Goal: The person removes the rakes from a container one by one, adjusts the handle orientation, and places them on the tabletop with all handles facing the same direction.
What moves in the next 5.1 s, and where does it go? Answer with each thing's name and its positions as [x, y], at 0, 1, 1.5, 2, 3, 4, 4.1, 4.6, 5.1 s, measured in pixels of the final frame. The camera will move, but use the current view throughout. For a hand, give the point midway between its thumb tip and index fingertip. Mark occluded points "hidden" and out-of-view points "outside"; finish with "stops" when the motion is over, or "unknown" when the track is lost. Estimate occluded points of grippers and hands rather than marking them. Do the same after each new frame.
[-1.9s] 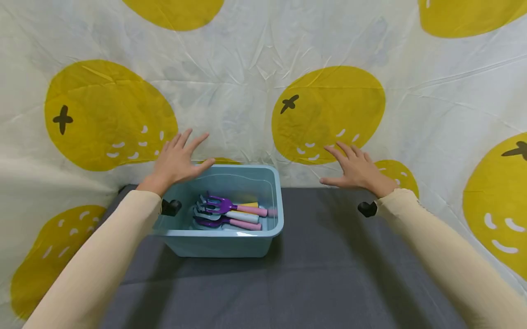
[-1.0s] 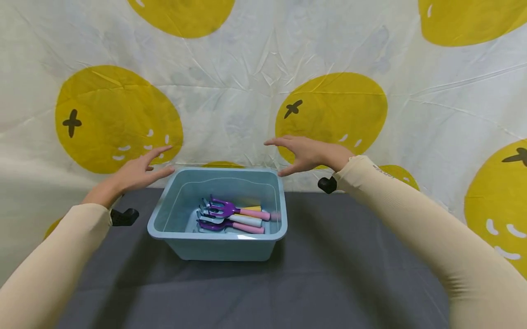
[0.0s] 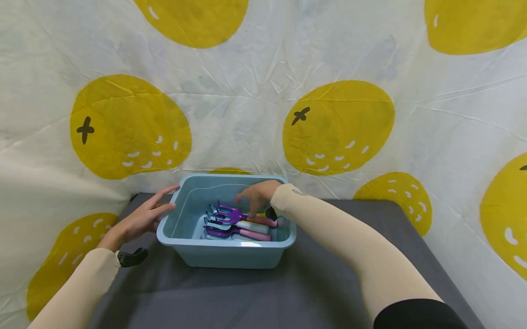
purple rake with pink handle: [245, 217] [240, 216] [241, 219] [239, 211] [289, 172] [362, 194] [367, 198] [376, 214] [379, 221]
right hand: [247, 214] [253, 221] [253, 222] [247, 214] [295, 178] [370, 199] [374, 202] [384, 219] [388, 225]

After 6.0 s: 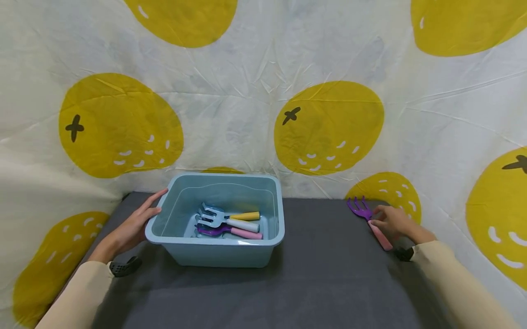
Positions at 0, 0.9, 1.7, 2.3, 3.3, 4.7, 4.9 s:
purple rake with pink handle: [370, 222] [392, 237] stops
light blue rake with pale handle: [227, 220] [227, 220] [227, 220] [227, 220] [226, 221] [228, 203] [230, 193]
right hand: [379, 220] [334, 180] [266, 166] [232, 194] [235, 226] [238, 206] [241, 197]

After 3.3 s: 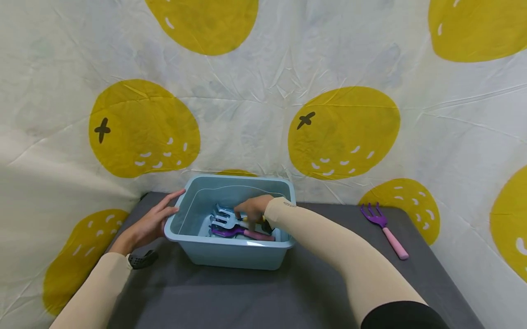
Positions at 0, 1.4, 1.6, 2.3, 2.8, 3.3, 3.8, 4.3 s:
light blue rake with pale handle: [240, 222] [242, 205] [245, 195] [276, 173] [308, 173] [336, 183] [357, 196] [365, 210]
right hand: [248, 228] [252, 208] [255, 199] [287, 179] [317, 182] [345, 191] [365, 204] [372, 219]

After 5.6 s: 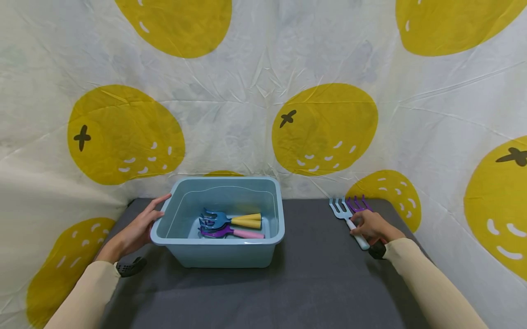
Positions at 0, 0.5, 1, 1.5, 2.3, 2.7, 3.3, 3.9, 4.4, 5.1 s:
right hand: [357, 229] [357, 229] [352, 212] [329, 185] [268, 178] [244, 187] [230, 213] [238, 225] [242, 227] [239, 215]

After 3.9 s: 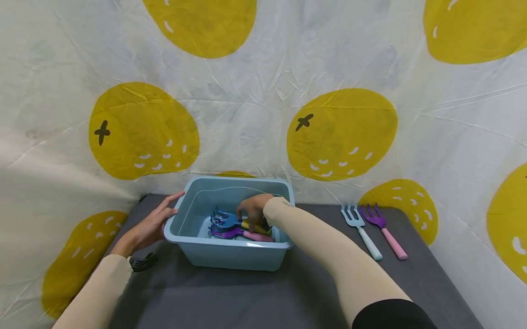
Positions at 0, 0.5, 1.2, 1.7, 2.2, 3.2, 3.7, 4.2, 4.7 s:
blue rake with yellow handle: [240, 223] [241, 224] [239, 213] [246, 190] [267, 176] [317, 181] [329, 200] [334, 218] [338, 228]
right hand: [249, 227] [253, 229] [250, 217] [257, 195] [279, 183] [326, 190] [338, 208] [342, 224] [345, 234]

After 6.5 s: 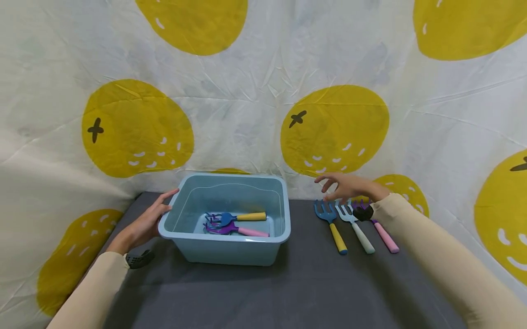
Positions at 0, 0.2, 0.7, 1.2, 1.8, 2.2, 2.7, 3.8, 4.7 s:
blue rake with yellow handle: [236, 218] [236, 218] [236, 218] [236, 218] [236, 218] [236, 218] [235, 219] [232, 209] [267, 174]
right hand: [324, 192] [313, 180] [279, 168] [254, 177] [237, 205] [243, 219] [247, 222] [244, 211] [281, 182]

